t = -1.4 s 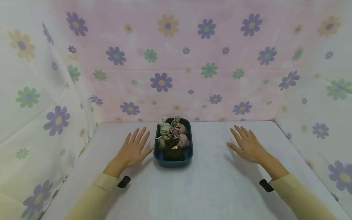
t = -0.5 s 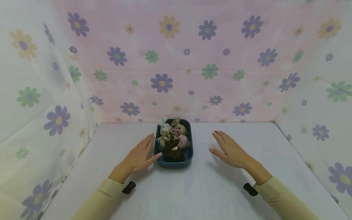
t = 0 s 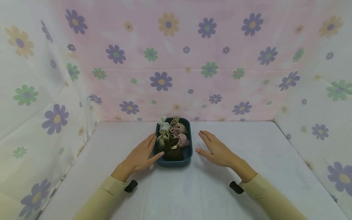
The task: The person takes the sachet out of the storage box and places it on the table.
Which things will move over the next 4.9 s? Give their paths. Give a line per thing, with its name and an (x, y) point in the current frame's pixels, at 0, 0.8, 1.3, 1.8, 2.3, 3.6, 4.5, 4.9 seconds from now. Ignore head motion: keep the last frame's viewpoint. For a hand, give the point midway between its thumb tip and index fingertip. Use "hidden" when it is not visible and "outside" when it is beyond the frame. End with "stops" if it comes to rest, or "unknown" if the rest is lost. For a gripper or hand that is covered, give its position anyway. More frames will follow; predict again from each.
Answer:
dark brown sachet: (173, 152) (173, 152) (173, 152) (173, 153) (174, 152) (192, 133) (212, 122) (218, 120)
right hand: (194, 141) (173, 144) (170, 148) (171, 146) (173, 143) (191, 128) (213, 118) (220, 116)

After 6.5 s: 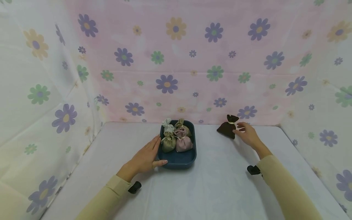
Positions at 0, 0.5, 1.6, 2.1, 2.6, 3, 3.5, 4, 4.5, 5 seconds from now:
pink sachet: (184, 142) (184, 142) (184, 142) (184, 142) (184, 142) (184, 142) (182, 143) (182, 143) (183, 141) (187, 135)
right hand: (231, 127) (231, 129) (207, 134) (196, 134) (186, 134) (180, 135) (179, 137) (180, 139) (181, 137) (186, 132)

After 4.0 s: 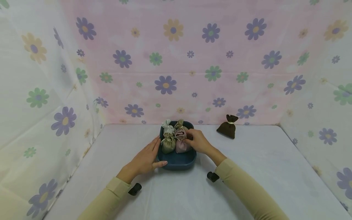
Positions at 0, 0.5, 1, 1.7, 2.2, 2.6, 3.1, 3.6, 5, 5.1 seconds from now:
pink sachet: (181, 144) (182, 142) (186, 136) (200, 130) (207, 126) stops
right hand: (179, 139) (180, 137) (185, 132) (199, 125) (207, 121) (207, 122) (208, 123) (212, 126) (190, 139) (187, 140)

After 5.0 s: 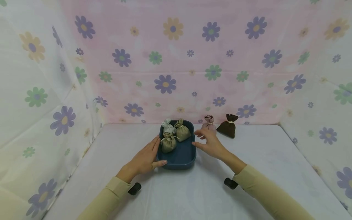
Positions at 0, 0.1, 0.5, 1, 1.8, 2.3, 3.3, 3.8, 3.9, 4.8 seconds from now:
olive green sachet: (168, 144) (168, 144) (168, 144) (168, 144) (167, 144) (168, 144) (178, 143) (186, 140) (188, 139) (217, 136)
right hand: (190, 138) (187, 139) (177, 140) (170, 139) (166, 140) (167, 141) (175, 138) (184, 136) (186, 135) (217, 132)

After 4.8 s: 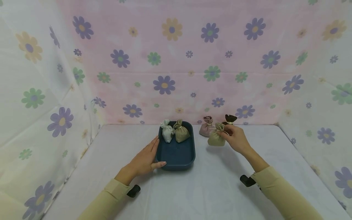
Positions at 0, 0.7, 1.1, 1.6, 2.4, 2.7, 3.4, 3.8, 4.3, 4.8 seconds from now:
olive green sachet: (217, 137) (222, 138) (222, 138) (226, 138) stops
right hand: (216, 133) (223, 133) (223, 133) (225, 134) (223, 136) (210, 137) (188, 133) (182, 129) (177, 129) (177, 131)

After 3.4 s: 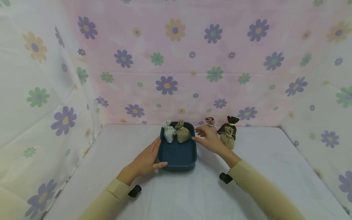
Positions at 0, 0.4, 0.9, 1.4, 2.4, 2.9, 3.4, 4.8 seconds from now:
khaki sachet: (183, 133) (183, 133) (183, 133) (182, 135) (192, 129) (206, 134) (207, 138) (208, 139)
right hand: (190, 134) (184, 130) (179, 129) (178, 131) (191, 125) (205, 130) (206, 134) (202, 138)

